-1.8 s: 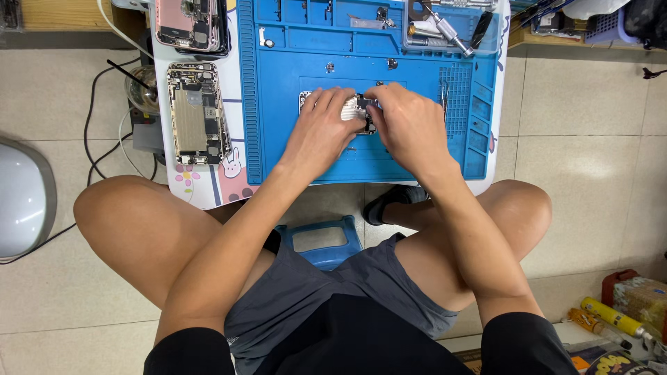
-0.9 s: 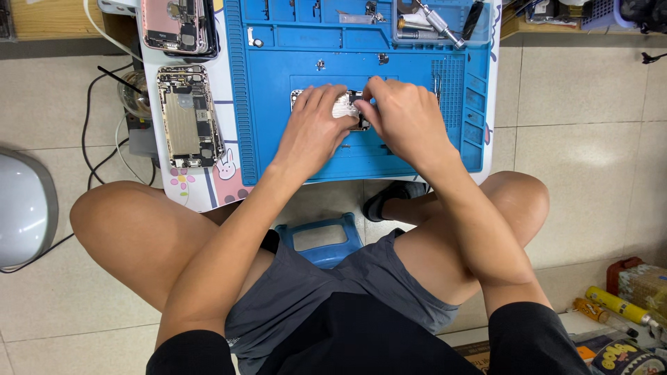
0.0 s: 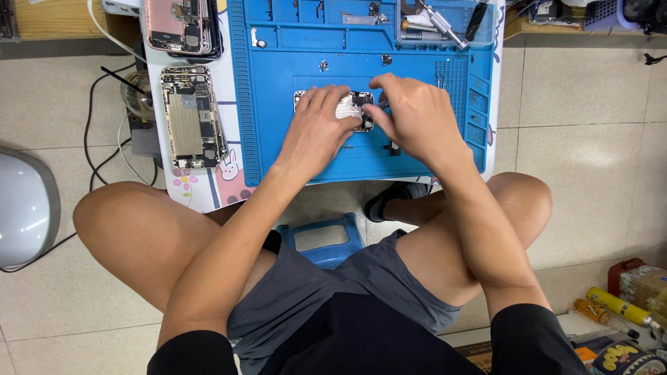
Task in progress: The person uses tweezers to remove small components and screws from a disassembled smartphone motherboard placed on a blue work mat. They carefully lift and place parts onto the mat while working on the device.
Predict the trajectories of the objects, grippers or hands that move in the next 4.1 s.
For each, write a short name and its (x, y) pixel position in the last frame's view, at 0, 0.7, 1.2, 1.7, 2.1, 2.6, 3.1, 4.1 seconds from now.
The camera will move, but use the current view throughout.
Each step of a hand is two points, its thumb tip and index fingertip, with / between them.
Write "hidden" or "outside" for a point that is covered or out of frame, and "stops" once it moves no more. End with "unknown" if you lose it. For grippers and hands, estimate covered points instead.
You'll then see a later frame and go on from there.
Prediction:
blue precision screwdriver: (380, 106) (378, 108) (384, 105) (387, 106) (390, 106) (401, 103) (416, 94) (438, 63)
left hand: (351, 131)/(357, 124) (349, 131)/(357, 126) (351, 129)/(357, 124) (352, 128)/(360, 123) (350, 129)/(358, 123) (349, 130)/(361, 120) (358, 119)/(359, 106) (352, 101)/(353, 101)
right hand: (372, 103)/(373, 86) (375, 112)/(375, 101) (374, 102)/(381, 89) (375, 99)/(380, 90) (380, 107)/(382, 95) (394, 105)/(398, 92) (412, 87)/(428, 81) (451, 52)/(439, 54)

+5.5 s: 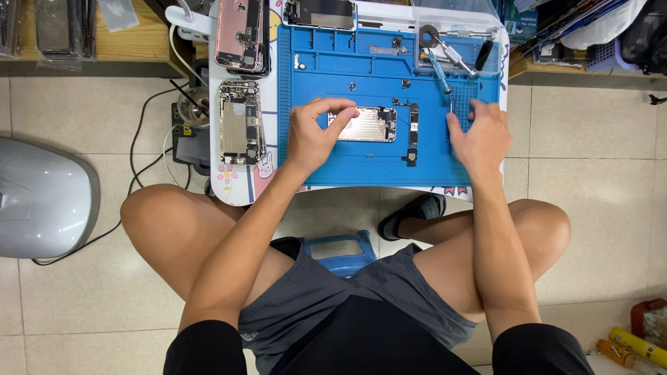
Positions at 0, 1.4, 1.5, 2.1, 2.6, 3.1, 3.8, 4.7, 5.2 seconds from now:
silver metal tweezers: hidden (444, 103) (450, 113) (478, 112) (480, 85) (471, 91) (454, 104) (469, 109) (450, 112)
tiny dark phone component: (357, 110) (356, 104) (370, 96) (368, 83) (370, 97) (386, 106) (362, 114) (369, 114) (387, 111)
left hand: (352, 108)/(357, 109) (353, 101)/(355, 98) (367, 96)/(367, 89) (371, 80)/(371, 78) (368, 96)/(371, 92) (383, 107)/(387, 102) (358, 112)/(358, 106) (364, 120)/(365, 112) (379, 115)/(380, 107)
right hand: (453, 117)/(470, 107) (426, 102)/(426, 92) (425, 105)/(422, 97) (446, 104)/(438, 99) (449, 77)/(435, 76) (448, 81)/(433, 83) (428, 97)/(417, 98) (433, 100)/(424, 99) (416, 109)/(413, 109)

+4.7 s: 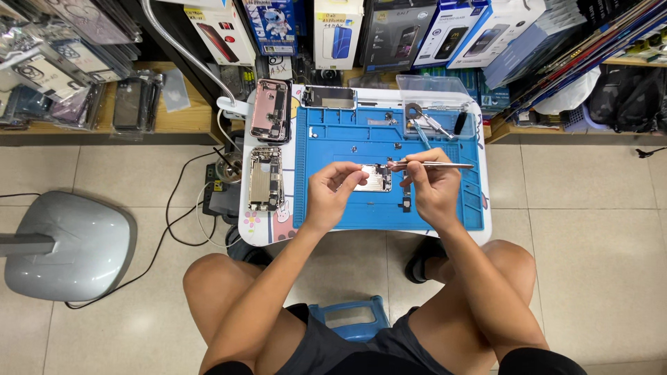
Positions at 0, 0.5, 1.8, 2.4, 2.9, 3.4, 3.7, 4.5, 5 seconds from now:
silver metal tweezers: (436, 165) (426, 167) (417, 164) (415, 164) (414, 163) (413, 163) (412, 163) (421, 162) (419, 159)
tiny dark phone component: (366, 170) (380, 168) (379, 167) (379, 168) (380, 172) stops
left hand: (362, 174)/(363, 169) (374, 171)/(374, 165) (372, 172)/(375, 168) (372, 172)/(376, 169) (373, 173)/(378, 172) (374, 173)/(381, 175) (374, 175)/(378, 178) (381, 172)/(385, 174) (377, 171)/(383, 170)
right hand: (409, 159)/(404, 159) (401, 166)/(400, 166) (394, 163)/(390, 165) (394, 164)/(389, 167) (393, 165)/(387, 170) (393, 165)/(388, 172) (392, 166)/(386, 174) (399, 166)/(396, 171) (397, 162)/(391, 166)

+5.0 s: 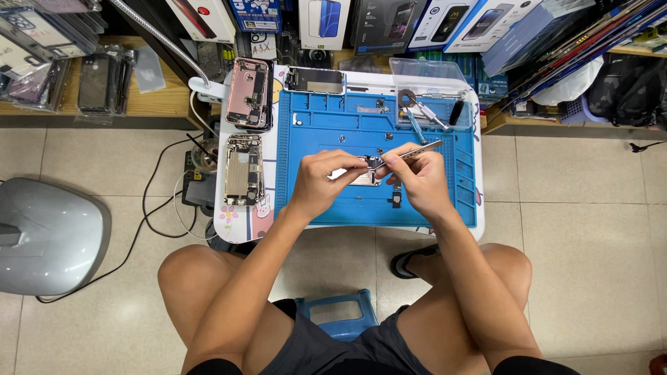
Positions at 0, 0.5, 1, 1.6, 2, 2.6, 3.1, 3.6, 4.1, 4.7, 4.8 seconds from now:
silver metal tweezers: (411, 153) (408, 153) (409, 154) (408, 157) (424, 150) (419, 158) (415, 177) (411, 179) stops
right hand: (386, 156)/(380, 160) (389, 153)/(382, 160) (390, 155)/(383, 159) (387, 159)/(380, 164) (406, 148)/(397, 153) (394, 155)/(391, 156) (383, 168)/(381, 169) (380, 169)/(375, 170) (380, 167)/(374, 169) stops

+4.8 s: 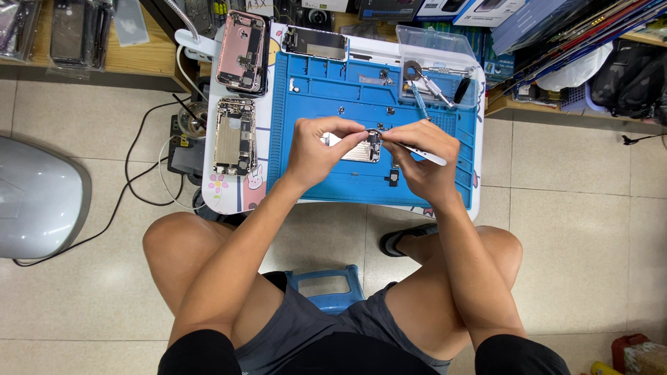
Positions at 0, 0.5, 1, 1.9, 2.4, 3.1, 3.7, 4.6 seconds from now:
silver metal tweezers: (414, 150) (389, 180) (348, 194) (352, 187) (351, 187) (401, 168) (423, 145) (422, 168)
tiny dark phone component: (373, 131) (363, 164) (331, 181) (334, 177) (334, 177) hidden hidden hidden
left hand: (361, 133)/(366, 128) (338, 132)/(345, 121) (316, 163)/(328, 154) (316, 155)/(329, 154) (318, 153)/(326, 156) (324, 164)/(324, 156) (360, 167)/(363, 154) (366, 185)/(364, 161)
right hand: (382, 137)/(377, 137) (369, 169)/(368, 165) (339, 184)/(336, 180) (343, 181)/(341, 175) (343, 181)/(341, 175) (389, 157)/(386, 152) (419, 158)/(414, 154) (420, 113)/(435, 90)

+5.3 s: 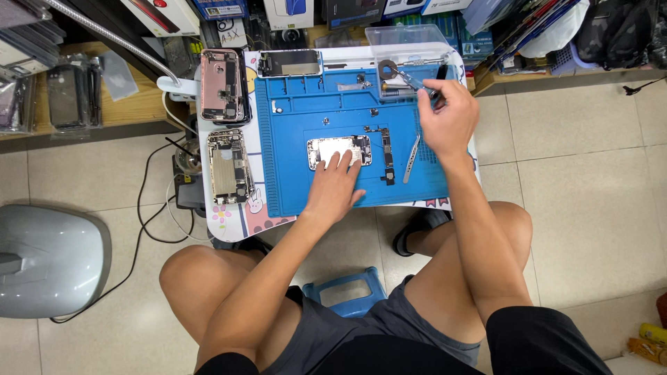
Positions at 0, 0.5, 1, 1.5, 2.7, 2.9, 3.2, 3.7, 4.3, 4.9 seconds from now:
blue precision screwdriver: (419, 85) (421, 118) (404, 126) (376, 151) stops
right hand: (422, 91)/(422, 85) (414, 110)/(420, 114) (392, 126)/(400, 130) (369, 152)/(375, 156) stops

